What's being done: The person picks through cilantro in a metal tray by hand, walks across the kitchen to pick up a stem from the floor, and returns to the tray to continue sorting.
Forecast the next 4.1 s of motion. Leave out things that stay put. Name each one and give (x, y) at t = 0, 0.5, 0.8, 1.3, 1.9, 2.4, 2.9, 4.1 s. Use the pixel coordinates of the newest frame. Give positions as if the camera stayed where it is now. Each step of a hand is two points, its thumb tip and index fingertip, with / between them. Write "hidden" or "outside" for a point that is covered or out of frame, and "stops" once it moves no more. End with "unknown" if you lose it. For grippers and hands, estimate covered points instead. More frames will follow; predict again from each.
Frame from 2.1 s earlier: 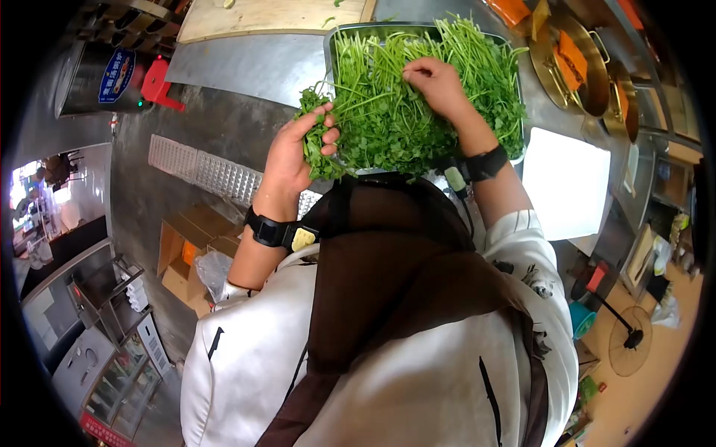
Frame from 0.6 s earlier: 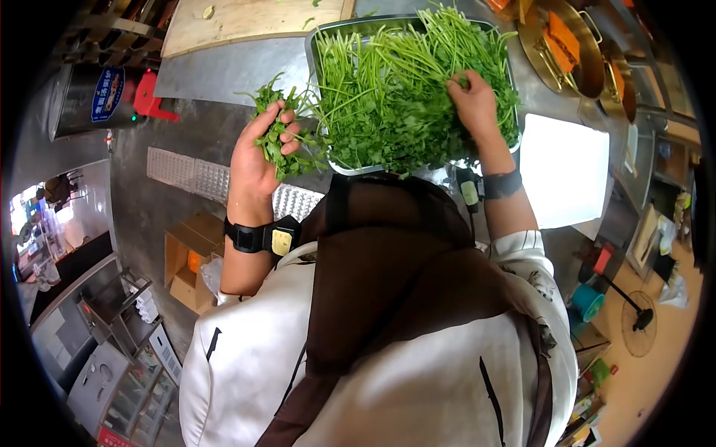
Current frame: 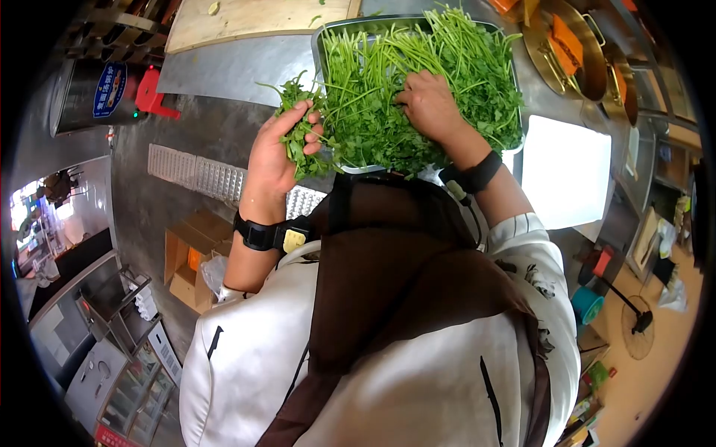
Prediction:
small bunch of cilantro sprigs: (300, 132) (329, 143) (353, 149) (365, 151) (362, 149) (378, 140) (342, 124) (251, 145)
left hand: (301, 103)/(310, 101) (333, 112)/(346, 110) (367, 110)/(380, 110) (385, 112)/(388, 114) (379, 113)/(384, 110) (396, 99)/(393, 102) (344, 87)/(350, 89) (221, 108)/(229, 102)
right hand: (406, 102)/(403, 101) (455, 74)/(448, 70) (444, 83)/(439, 78) (411, 119)/(402, 106) (416, 113)/(416, 101) (409, 113)/(407, 114) (459, 82)/(456, 85) (419, 139)/(415, 121)

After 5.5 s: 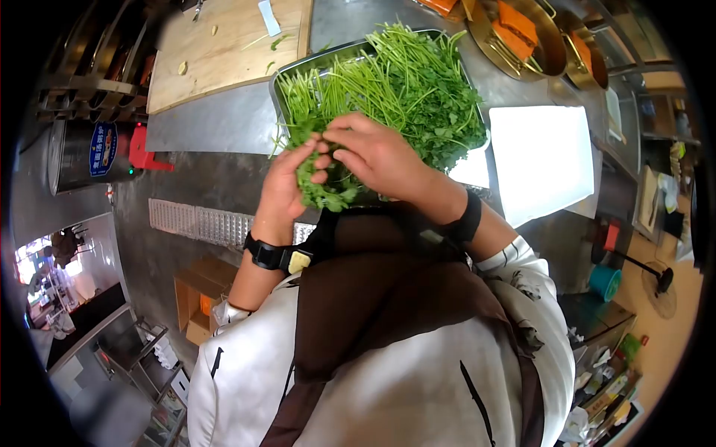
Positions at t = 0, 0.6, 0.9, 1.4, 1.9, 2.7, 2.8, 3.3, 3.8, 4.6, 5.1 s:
small bunch of cilantro sprigs: (313, 173) (232, 209) (263, 201) (274, 140) (277, 111) (239, 182) (238, 182) (246, 174) (254, 173) (248, 179) (262, 170)
large pile of long-stemmed cilantro: (360, 110) (360, 110) (360, 110) (360, 110) (360, 110) (346, 120) (337, 125) (344, 128) stops
left hand: (309, 138)/(319, 135) (220, 188)/(224, 182) (258, 177)/(263, 177) (292, 135)/(279, 132) (292, 105)/(287, 105) (235, 168)/(238, 164) (236, 167)/(239, 164) (243, 156)/(245, 157) (252, 151)/(255, 151) (247, 158)/(249, 160) (264, 148)/(270, 142)
right hand: (341, 145)/(336, 135) (331, 123)/(333, 115) (377, 109)/(385, 99) (391, 112)/(393, 102) (408, 111)/(410, 101) (348, 102)/(337, 79) (334, 143)/(323, 123) (400, 109)/(401, 100) (324, 124)/(325, 116) (319, 115)/(328, 113) (331, 93)/(330, 97)

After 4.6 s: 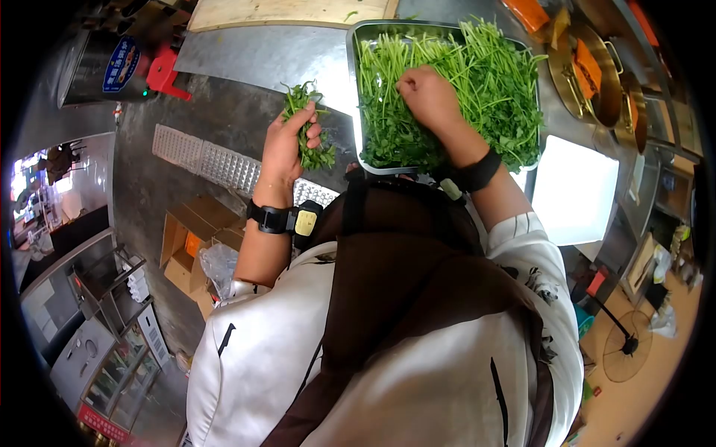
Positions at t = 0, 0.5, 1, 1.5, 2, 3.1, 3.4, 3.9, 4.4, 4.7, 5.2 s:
small bunch of cilantro sprigs: (305, 126) (331, 122) (368, 119) (305, 135) hidden (286, 140) (300, 126) (310, 129) (320, 133) (344, 135) (345, 146)
left hand: (312, 103)/(311, 105) (344, 98)/(349, 94) (396, 105)/(395, 96) (301, 106)/(310, 113) unknown
right hand: (400, 82)/(408, 84) (431, 67)/(426, 70) (407, 104)/(393, 97) (424, 102)/(421, 97) (433, 111)/(431, 103) (438, 72)/(436, 71) (427, 96)/(422, 81) (425, 93)/(423, 88) (460, 65)/(456, 66) (453, 74)/(448, 71) (421, 123)/(414, 112)

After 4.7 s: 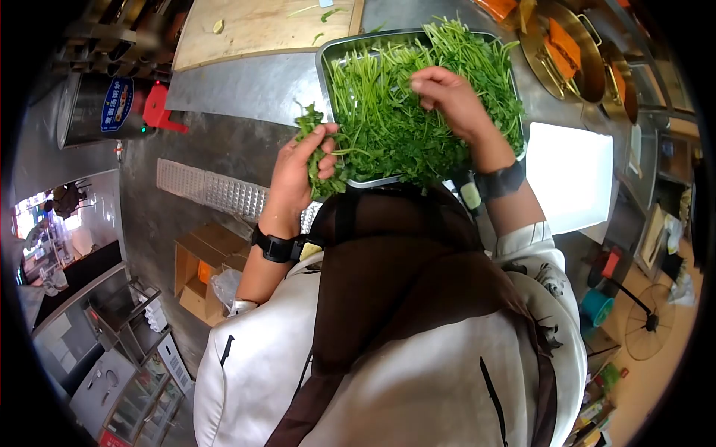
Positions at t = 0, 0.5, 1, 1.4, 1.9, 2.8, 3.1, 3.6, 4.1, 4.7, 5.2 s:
small bunch of cilantro sprigs: (318, 156) (321, 166) (300, 168) (312, 163) (316, 166) (290, 175) (294, 172) (291, 179) (287, 182) (285, 183) (348, 167)
left hand: (316, 125)/(331, 126) (319, 139)/(329, 140) (299, 142)/(306, 142) (314, 136)/(321, 136) (321, 147)/(326, 143) (281, 151)/(288, 154) (288, 147)/(295, 150) (286, 155)/(290, 158) (282, 159)/(286, 162) (276, 156)/(287, 159) (348, 128)/(365, 130)
right hand: (414, 80)/(410, 78) (387, 134)/(380, 124) (440, 98)/(447, 97) (394, 73)/(395, 70) (331, 130)/(327, 131) (416, 99)/(413, 92) (426, 100)/(428, 85) (426, 100)/(423, 86) (387, 90)/(376, 72) (369, 64)/(368, 63) (366, 125)/(365, 124)

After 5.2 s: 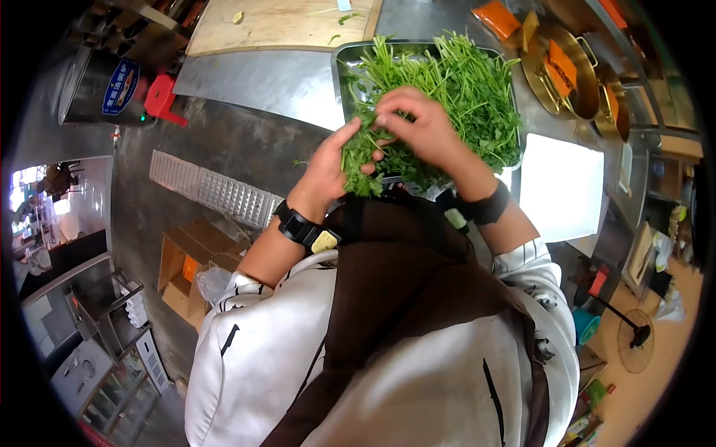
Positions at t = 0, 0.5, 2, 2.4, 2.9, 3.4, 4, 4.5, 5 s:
small bunch of cilantro sprigs: (359, 156) (337, 169) (282, 177) (288, 177) (294, 180) (301, 179) (312, 180) (300, 183) (328, 175)
left hand: (363, 119)/(378, 123) (344, 143)/(353, 147) (268, 152)/(280, 156) (274, 151)/(286, 155) (283, 153)/(295, 159) (291, 151)/(304, 152) (303, 145)/(312, 144) (288, 147)/(297, 151) (325, 134)/(343, 139)
right hand: (382, 116)/(381, 115) (381, 118)/(370, 105) (351, 72)/(355, 69) (365, 93)/(363, 94) (359, 120)/(361, 114) (356, 90)/(361, 89) (356, 113)/(352, 110) (369, 106)/(372, 102) (341, 144)/(345, 145)

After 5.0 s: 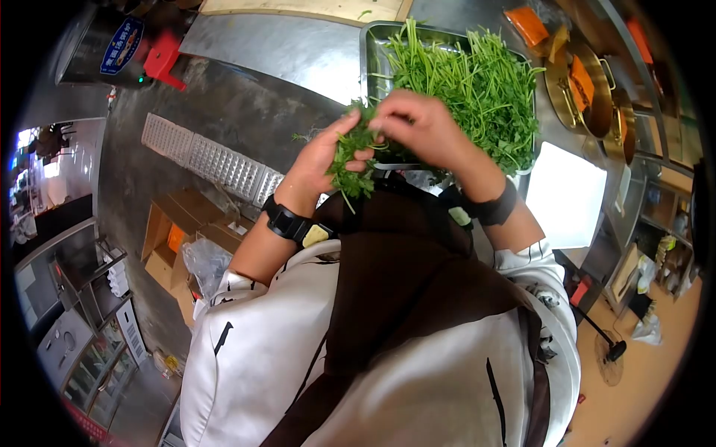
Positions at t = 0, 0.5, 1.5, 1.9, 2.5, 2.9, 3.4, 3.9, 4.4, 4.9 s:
small bunch of cilantro sprigs: (352, 154) (342, 154) (338, 145) (329, 152) (341, 141) (333, 147) (347, 142) (329, 150) (346, 144) (339, 145)
left hand: (355, 111)/(373, 118) (350, 126)/(357, 125) (343, 121)/(351, 122) (328, 121)/(334, 127) (346, 110)/(341, 121) (340, 122)/(355, 121) (359, 116)/(373, 113) (337, 122)/(350, 118) (357, 114)/(368, 114) (350, 115)/(359, 114)
right hand: (375, 123)/(378, 125) (395, 126)/(385, 109) (432, 88)/(428, 86) (452, 71)/(447, 64) (416, 72)/(414, 61) (437, 49)/(434, 51) (457, 50)/(458, 43) (422, 47)/(420, 51) (461, 47)/(457, 43) (450, 91)/(457, 76)

